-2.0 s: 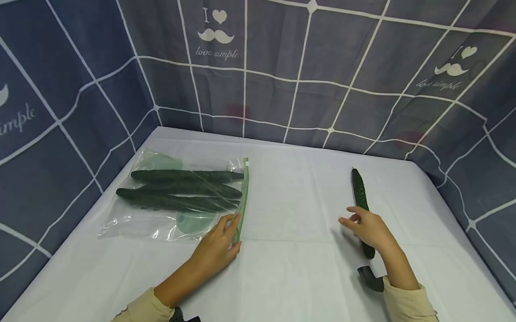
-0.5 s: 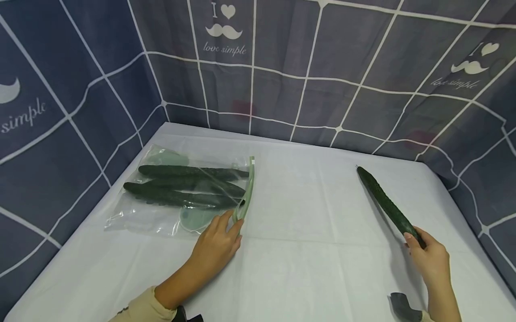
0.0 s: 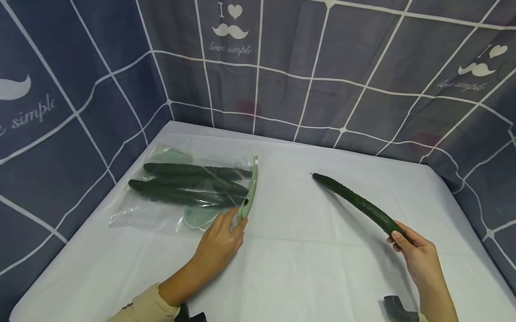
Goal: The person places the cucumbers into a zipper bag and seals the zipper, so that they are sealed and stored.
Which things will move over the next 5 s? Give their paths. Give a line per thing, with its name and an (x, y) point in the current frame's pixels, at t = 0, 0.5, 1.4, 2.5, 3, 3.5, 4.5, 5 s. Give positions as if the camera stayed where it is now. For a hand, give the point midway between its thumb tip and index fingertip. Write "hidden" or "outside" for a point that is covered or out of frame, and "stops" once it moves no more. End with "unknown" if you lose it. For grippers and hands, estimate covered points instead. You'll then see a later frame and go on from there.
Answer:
long dark green cucumber: (363, 205) (310, 210) (272, 205) (215, 193) (215, 192) (215, 192) (197, 193) (201, 194)
clear zipper bag with green seal: (191, 191) (190, 190) (184, 188) (181, 188) (181, 188) (182, 189) (171, 191) (175, 192)
right hand: (393, 229) (351, 228) (309, 213) (250, 199) (250, 198) (262, 204) (243, 201) (247, 206)

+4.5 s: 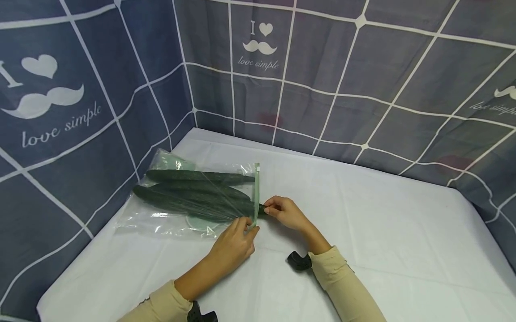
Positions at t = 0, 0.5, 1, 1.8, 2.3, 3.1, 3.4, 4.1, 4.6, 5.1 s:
long dark green cucumber: (218, 200) (222, 202) (243, 208) (237, 208) (230, 208) (222, 203) (220, 202) (214, 202) stops
clear zipper bag with green seal: (194, 197) (198, 198) (211, 204) (210, 204) (208, 201) (208, 200) (206, 199) (202, 200) stops
left hand: (251, 236) (257, 237) (268, 243) (255, 247) (257, 239) (257, 242) stops
right hand: (262, 211) (266, 216) (286, 230) (276, 226) (269, 225) (263, 222) (260, 220) (251, 221) (253, 222) (257, 222)

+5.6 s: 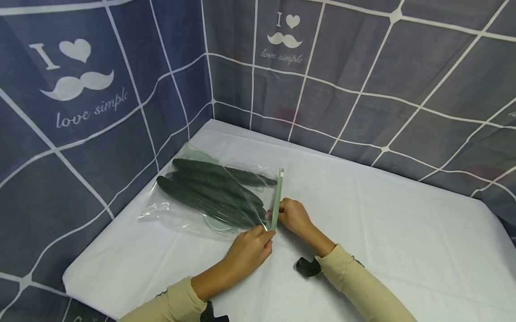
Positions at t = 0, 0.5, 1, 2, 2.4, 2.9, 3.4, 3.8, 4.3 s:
clear zipper bag with green seal: (216, 192) (217, 194) (216, 194) (231, 204) stops
left hand: (270, 240) (269, 242) (269, 244) (299, 171) (298, 175) (297, 169) stops
right hand: (267, 218) (279, 204) (280, 174) (301, 180) (299, 182) (294, 200) (292, 215) (289, 233) (286, 253)

